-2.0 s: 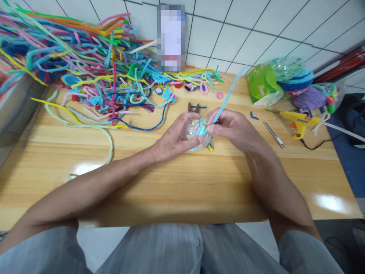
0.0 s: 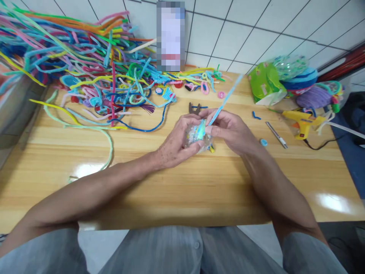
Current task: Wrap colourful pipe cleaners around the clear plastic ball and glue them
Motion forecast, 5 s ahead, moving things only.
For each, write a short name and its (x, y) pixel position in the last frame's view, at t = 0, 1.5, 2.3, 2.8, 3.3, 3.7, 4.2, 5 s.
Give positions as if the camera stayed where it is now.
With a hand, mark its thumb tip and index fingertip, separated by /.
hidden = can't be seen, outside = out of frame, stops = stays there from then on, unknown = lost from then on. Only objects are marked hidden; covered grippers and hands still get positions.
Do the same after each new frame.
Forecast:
light blue pipe cleaner: (221, 107) (225, 108) (224, 110) (224, 111) (221, 114) (220, 115) (217, 117) (213, 118)
left hand: (202, 145)/(202, 125) (204, 149)/(203, 122) (203, 147)/(205, 122) (204, 146)/(205, 118) (205, 150)/(204, 121) (204, 145)/(204, 118) (205, 148)/(203, 122) (203, 144)/(201, 122)

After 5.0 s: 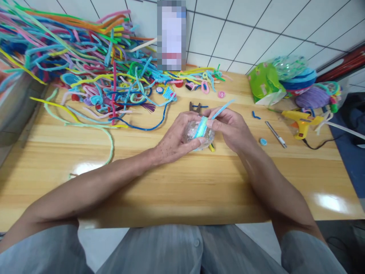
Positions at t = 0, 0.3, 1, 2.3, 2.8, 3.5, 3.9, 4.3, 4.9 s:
light blue pipe cleaner: (213, 117) (211, 121) (208, 124) (209, 124) (208, 126) (205, 130) (204, 132) stops
left hand: (204, 143)/(202, 121) (206, 145)/(201, 123) (200, 154)/(203, 117) (200, 146)/(205, 118) (204, 145)/(203, 114) (202, 148)/(206, 123) (199, 144)/(203, 126) (200, 147)/(204, 126) (203, 145)/(206, 117)
right hand: (203, 124)/(206, 119) (201, 130)/(206, 124) (206, 120)/(212, 120) (204, 130)/(208, 124) (201, 135)/(206, 125) (204, 131)/(208, 125) (203, 129)/(209, 126) (204, 130)/(209, 126) (202, 134)/(209, 125)

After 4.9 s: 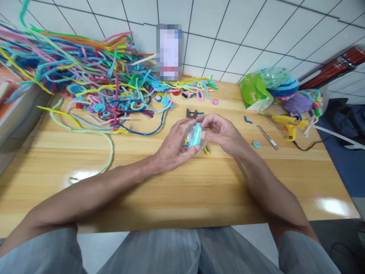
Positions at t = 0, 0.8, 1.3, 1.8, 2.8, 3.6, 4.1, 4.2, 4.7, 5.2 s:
left hand: (198, 147)/(200, 122) (200, 145)/(199, 125) (198, 143)/(197, 127) (202, 155)/(198, 126) (198, 160)/(201, 123) (197, 140)/(203, 131) (197, 135)/(200, 123) (197, 135)/(199, 122) (198, 138)/(201, 125) (199, 139)/(201, 125)
right hand: (197, 137)/(203, 128) (198, 137)/(200, 125) (201, 136)/(200, 126) (198, 137)/(200, 128) (197, 133)/(202, 126) (197, 126)/(200, 120) (208, 139)/(208, 140) (206, 144)/(205, 143) (204, 140)/(205, 136) (202, 141)/(207, 137)

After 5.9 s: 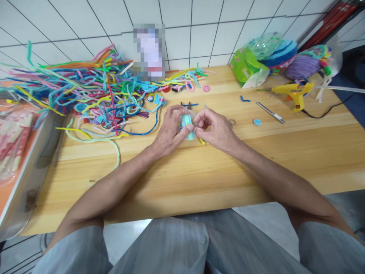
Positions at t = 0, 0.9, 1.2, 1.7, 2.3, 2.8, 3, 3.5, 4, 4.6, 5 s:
light blue pipe cleaner: (189, 126) (187, 126) (187, 125) (186, 124) (187, 124) (186, 125) (187, 124) (186, 121) stops
yellow hot glue gun: (294, 91) (295, 92) (277, 101) (231, 122) (221, 126) (220, 125) (221, 126) (220, 125) (219, 125) (218, 124) (218, 122)
left hand: (192, 127)/(190, 113) (189, 126)/(189, 114) (188, 126)/(188, 113) (192, 133)/(189, 113) (191, 137)/(189, 114) (192, 137)/(189, 114) (193, 137)/(190, 114) (193, 139)/(181, 101) (193, 139)/(181, 101) (193, 137)/(183, 107) (193, 136)/(182, 111)
right hand: (192, 129)/(197, 125) (283, 105)/(307, 101) unknown

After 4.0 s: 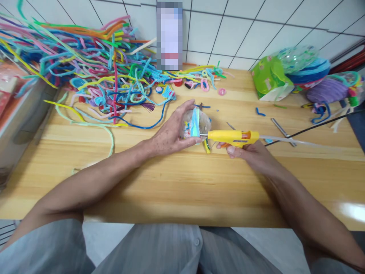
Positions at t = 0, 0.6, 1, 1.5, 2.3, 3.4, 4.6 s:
light blue pipe cleaner: (196, 123) (197, 123) (197, 122) (203, 121) (199, 120) stops
left hand: (200, 145)/(195, 101) (199, 143)/(196, 108) (199, 142)/(194, 113) (201, 141)/(202, 129) (200, 138)/(199, 129) (200, 140)/(203, 129) (200, 138)/(205, 128)
right hand: (222, 149)/(220, 148) (222, 148)/(224, 150) (222, 145)/(228, 152) (222, 145)/(221, 147) (224, 144)/(221, 148) (225, 144)/(221, 147) (227, 143)/(224, 149)

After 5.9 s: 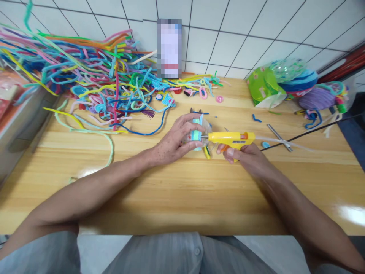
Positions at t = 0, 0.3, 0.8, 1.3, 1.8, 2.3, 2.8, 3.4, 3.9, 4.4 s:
yellow hot glue gun: (233, 139) (233, 139) (233, 139) (233, 140) (233, 140) (233, 140) (232, 141) (228, 141) (303, 123) hidden
left hand: (201, 146)/(205, 132) (201, 147)/(205, 132) (201, 146)/(205, 131) (201, 146)/(205, 132) (200, 146)/(205, 132) (200, 146)/(204, 131) (200, 146)/(203, 130) (197, 145)/(201, 130) (195, 144)/(199, 129) (194, 140)/(200, 129)
right hand: (226, 149)/(224, 155) (227, 149)/(224, 155) (227, 149)/(222, 153) (225, 150)/(224, 155) (224, 150)/(224, 155) (224, 149)/(224, 155) (224, 150)/(221, 154) (223, 152)/(218, 152) (287, 130)/(287, 129) unknown

